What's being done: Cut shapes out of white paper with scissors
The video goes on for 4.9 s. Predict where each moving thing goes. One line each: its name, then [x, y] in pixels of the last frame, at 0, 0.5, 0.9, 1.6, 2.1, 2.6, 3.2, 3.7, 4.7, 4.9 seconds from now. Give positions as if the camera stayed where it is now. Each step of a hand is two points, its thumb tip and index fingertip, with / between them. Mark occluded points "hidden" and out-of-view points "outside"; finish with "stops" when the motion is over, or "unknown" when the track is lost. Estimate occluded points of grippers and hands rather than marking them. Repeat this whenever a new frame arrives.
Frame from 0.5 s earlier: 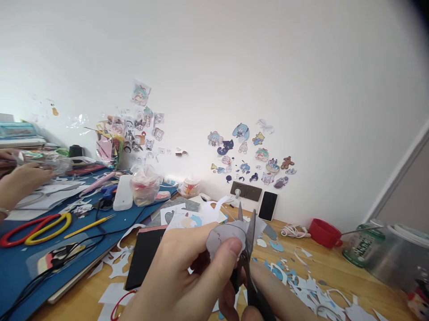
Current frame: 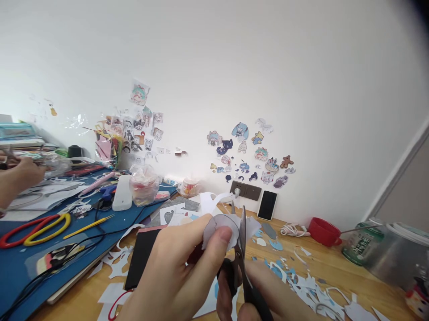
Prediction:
small rounded white paper cutout: [221, 231] [222, 233] [221, 234] [221, 232] [220, 232] [221, 234] [221, 237] [222, 240] stops
left hand: [222, 231]/[216, 266] [224, 234]/[215, 266] [224, 233]/[211, 269] [219, 232]/[216, 262] [220, 229]/[214, 262] [222, 232]/[202, 265] [222, 233]/[208, 267] [223, 236]/[211, 272] [228, 236]/[217, 277] [228, 237]/[215, 279]
right hand: outside/[233, 307] outside/[230, 305] outside/[233, 310] outside/[231, 310] outside/[234, 310] [215, 312]/[231, 308] [210, 316]/[227, 308] [216, 304]/[227, 302] [212, 309]/[230, 304] [211, 308]/[233, 310]

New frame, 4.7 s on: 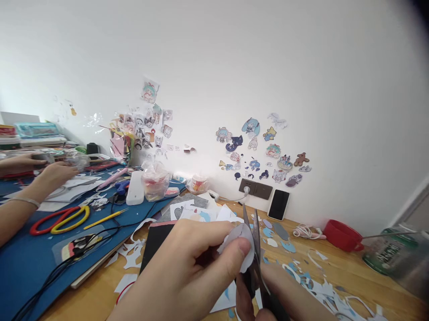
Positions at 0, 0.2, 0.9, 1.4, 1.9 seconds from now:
black-handled scissors: [255, 266] [256, 266] [257, 265] [254, 259] [288, 245]
left hand: [246, 240]/[235, 285] [246, 240]/[233, 287] [245, 240]/[231, 287] [242, 229]/[215, 259] [251, 240]/[235, 255]
right hand: [230, 319]/[247, 312] [230, 320]/[251, 320] [234, 312]/outside [232, 310]/[259, 309] [249, 257]/[252, 252]

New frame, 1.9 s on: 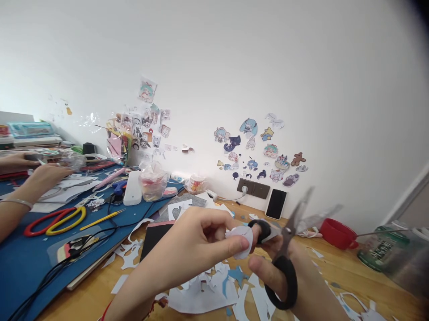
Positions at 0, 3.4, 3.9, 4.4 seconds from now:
black-handled scissors: [283, 243] hidden hidden [341, 242]
small rounded white paper cutout: [240, 241] [229, 223] [231, 224] [234, 214]
left hand: [247, 238]/[232, 253] [224, 213]/[222, 221] [227, 214]/[225, 223] [233, 206]/[232, 214]

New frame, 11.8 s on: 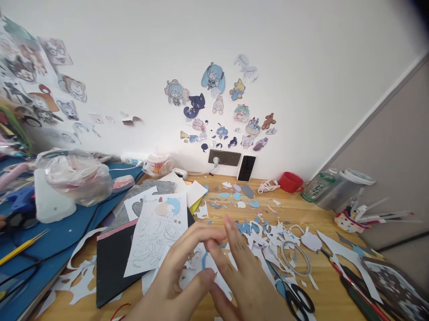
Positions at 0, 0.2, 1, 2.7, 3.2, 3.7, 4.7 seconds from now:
left hand: [209, 265]/[222, 239] [216, 272]/[225, 248] [211, 264]/[220, 262] unknown
right hand: [221, 278]/[207, 239] [216, 284]/[202, 241] [199, 289]/[185, 246] unknown

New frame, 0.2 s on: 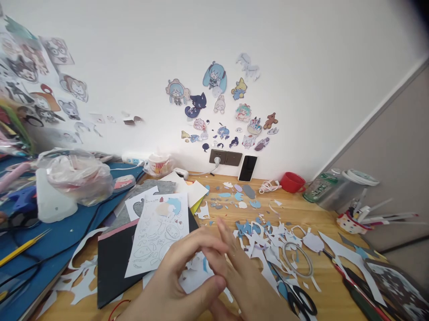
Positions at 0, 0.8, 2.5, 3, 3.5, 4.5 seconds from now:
left hand: [218, 274]/[228, 250] [213, 266]/[223, 264] unknown
right hand: [218, 286]/[205, 243] [201, 291]/[187, 247] unknown

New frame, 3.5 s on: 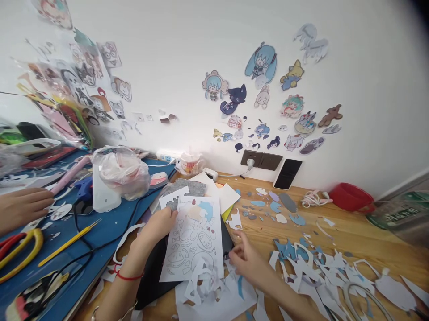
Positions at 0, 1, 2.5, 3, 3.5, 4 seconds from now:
white sheet with cartoon line drawings: [194, 237] [192, 230] [188, 234] [188, 235] [189, 241] [190, 253]
large white paper offcut with holes: [213, 300] [213, 300] [193, 308] [209, 311] [208, 314] [206, 317]
left hand: [180, 214]/[174, 216] [177, 203]/[176, 208] [178, 212]/[177, 216] [176, 213]/[178, 216] [182, 215]/[178, 221] [184, 222]/[175, 229]
right hand: [229, 254]/[230, 234] [221, 246]/[229, 239] [210, 315]/[202, 304] [241, 318]/[232, 310] unknown

